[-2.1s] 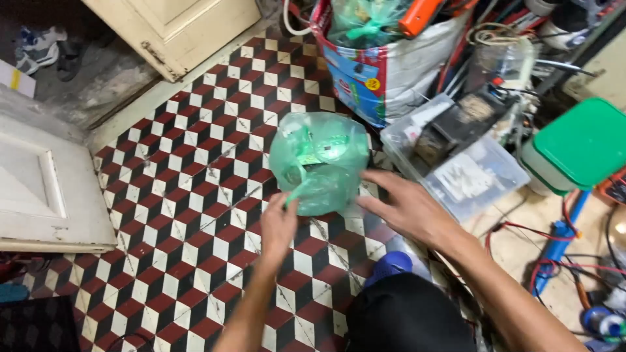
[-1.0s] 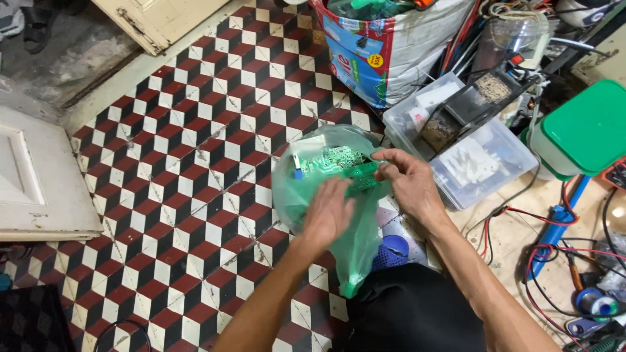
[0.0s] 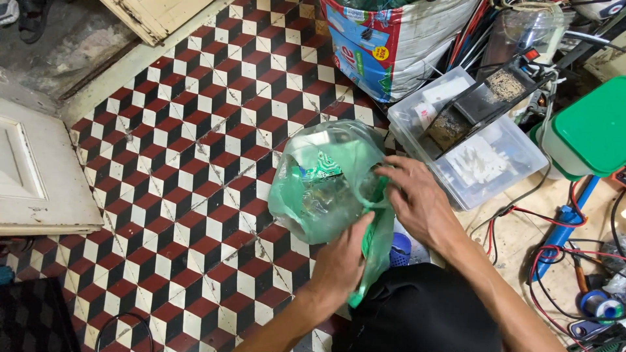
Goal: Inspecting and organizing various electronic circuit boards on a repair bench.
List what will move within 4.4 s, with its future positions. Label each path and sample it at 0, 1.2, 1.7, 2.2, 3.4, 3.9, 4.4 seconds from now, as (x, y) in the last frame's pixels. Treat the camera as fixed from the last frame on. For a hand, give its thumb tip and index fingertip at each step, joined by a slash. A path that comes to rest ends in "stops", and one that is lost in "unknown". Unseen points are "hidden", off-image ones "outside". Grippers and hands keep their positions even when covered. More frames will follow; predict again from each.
green plastic bag: (328, 186) (333, 187) (331, 186) (332, 185) (347, 191) stops
long tan display circuit board: (374, 186) (454, 165) (451, 170) (464, 168) (469, 158) (559, 175) outside
white circuit board with heatsink: (321, 166) (340, 159) (338, 159) (339, 152) (330, 169) (319, 187) (567, 231)
left hand: (365, 252)/(369, 211) (330, 187)/(321, 159) (330, 176)/(315, 141) (335, 157)/(326, 145) (314, 145)/(316, 162) (288, 162)/(305, 170) (540, 173)/(542, 189)
right hand: (394, 189)/(377, 174) (440, 157)/(433, 164) (450, 167)/(445, 166) (459, 171)/(453, 170) (457, 162)/(455, 156) (565, 169)/(548, 179) outside

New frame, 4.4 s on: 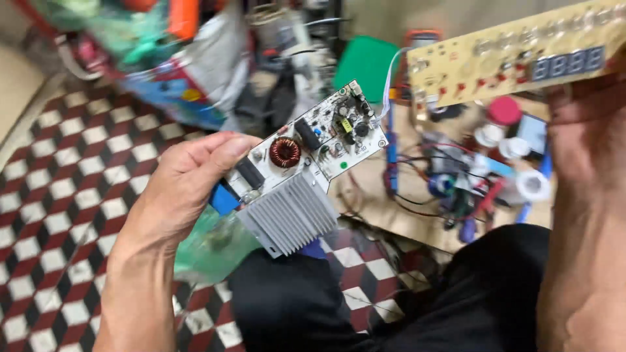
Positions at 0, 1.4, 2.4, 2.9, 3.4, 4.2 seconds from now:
green plastic bag: (210, 244) (210, 244) (210, 244) (210, 244) (210, 244) (209, 230)
long tan display circuit board: (523, 54) (478, 144) hidden hidden (328, 64) (328, 64)
white circuit board with heatsink: (298, 166) (409, 184) (361, 63) stops
left hand: (247, 142)/(276, 148) (403, 159)/(400, 161) (407, 228)/(409, 221) (404, 222)/(407, 209) (226, 221)/(210, 215) (239, 248)/(239, 250)
right hand: (624, 53)/(612, 57) (447, 159)/(450, 161) unknown

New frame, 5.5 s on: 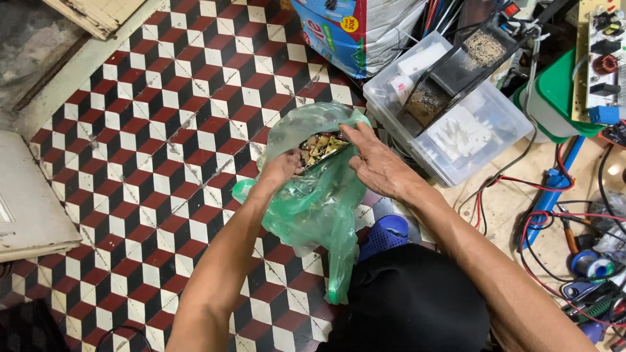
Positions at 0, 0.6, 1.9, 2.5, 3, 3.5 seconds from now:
left hand: (305, 155)/(304, 167) (298, 137)/(289, 137) (316, 140)/(304, 123) (326, 135)/(312, 142) (309, 136)/(299, 132) (304, 146)/(303, 147)
right hand: (354, 164)/(341, 127) (355, 157)/(340, 118) (357, 153)/(346, 112) (362, 157)/(353, 115) (364, 158)/(355, 116) (367, 157)/(349, 118)

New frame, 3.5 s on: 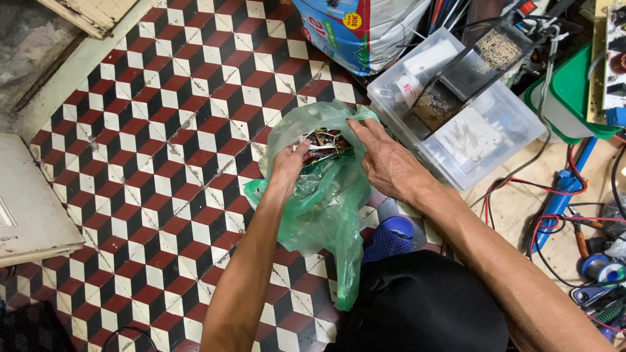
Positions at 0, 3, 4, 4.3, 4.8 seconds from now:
green plastic bag: (321, 184) (324, 188) (331, 196) (330, 193) (336, 221)
yellow circuit board with copper coil and heatsink: hidden (304, 175) (311, 188) (312, 185) (318, 186)
left hand: (304, 147)/(303, 148) (339, 226)/(312, 196) (307, 204)/(301, 199) (310, 201)/(305, 201) (319, 168)/(312, 183)

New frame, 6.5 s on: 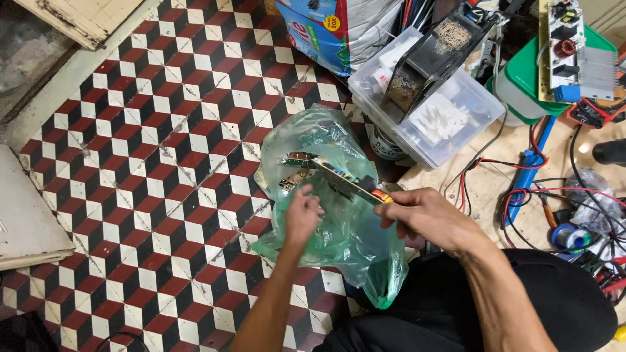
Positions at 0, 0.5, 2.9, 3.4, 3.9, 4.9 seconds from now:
green plastic bag: (325, 200) (325, 200) (325, 200) (295, 152) (295, 104) (295, 104)
yellow circuit board with copper coil and heatsink: (350, 184) (368, 224) hidden hidden outside outside
narrow circuit board with red LEDs: (298, 159) (298, 173) hidden hidden outside outside
left hand: (312, 204)/(309, 189) (319, 184)/(307, 163) (300, 321)/(316, 286) (307, 166)/(315, 164) (289, 162)/(294, 165) outside
right hand: (381, 213)/(380, 221) (392, 256)/(396, 254) unknown

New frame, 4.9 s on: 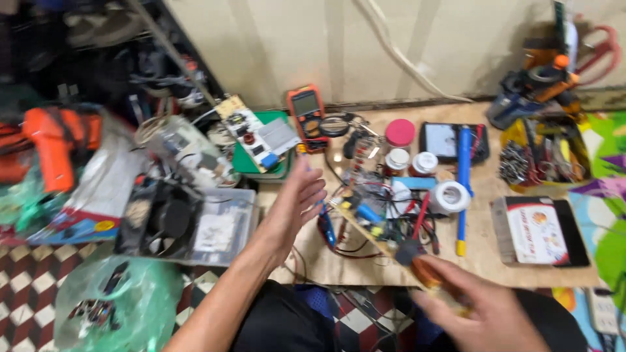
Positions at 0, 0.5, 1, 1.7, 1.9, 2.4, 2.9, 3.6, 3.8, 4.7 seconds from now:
yellow circuit board with copper coil and heatsink: (396, 244) (309, 236) (275, 228) (283, 229) (284, 232) (278, 233) (262, 238) (256, 242) (252, 246) (253, 256)
narrow circuit board with red LEDs: (364, 156) (336, 152) (306, 138) (276, 142) (276, 150) (267, 142) (241, 150) (225, 153) (226, 148) (227, 164)
white plastic spool: (450, 197) (450, 197) (450, 197) (445, 192) (451, 190) (502, 174) (489, 172) stops
red and black multimeter leads: (391, 210) (391, 210) (391, 210) (391, 210) (391, 210) (391, 210) (391, 210) (391, 210) (359, 215) (467, 174)
left hand: (300, 164)/(322, 172) (320, 205)/(312, 205) (289, 199)/(289, 199) (281, 182)/(279, 182) (284, 187)/(282, 182) (275, 185)/(273, 181) (255, 190)/(251, 195) (249, 193)/(245, 198) (246, 196)/(240, 202) (250, 201)/(252, 200)
right hand: (419, 299)/(420, 258) (312, 298)/(330, 251) (502, 254)/(532, 226) (433, 207)/(443, 171) (439, 204)/(455, 172) (488, 183)/(512, 160) (474, 172)/(495, 144) (376, 207)/(372, 182) (378, 197)/(368, 172) (477, 111)/(469, 111)

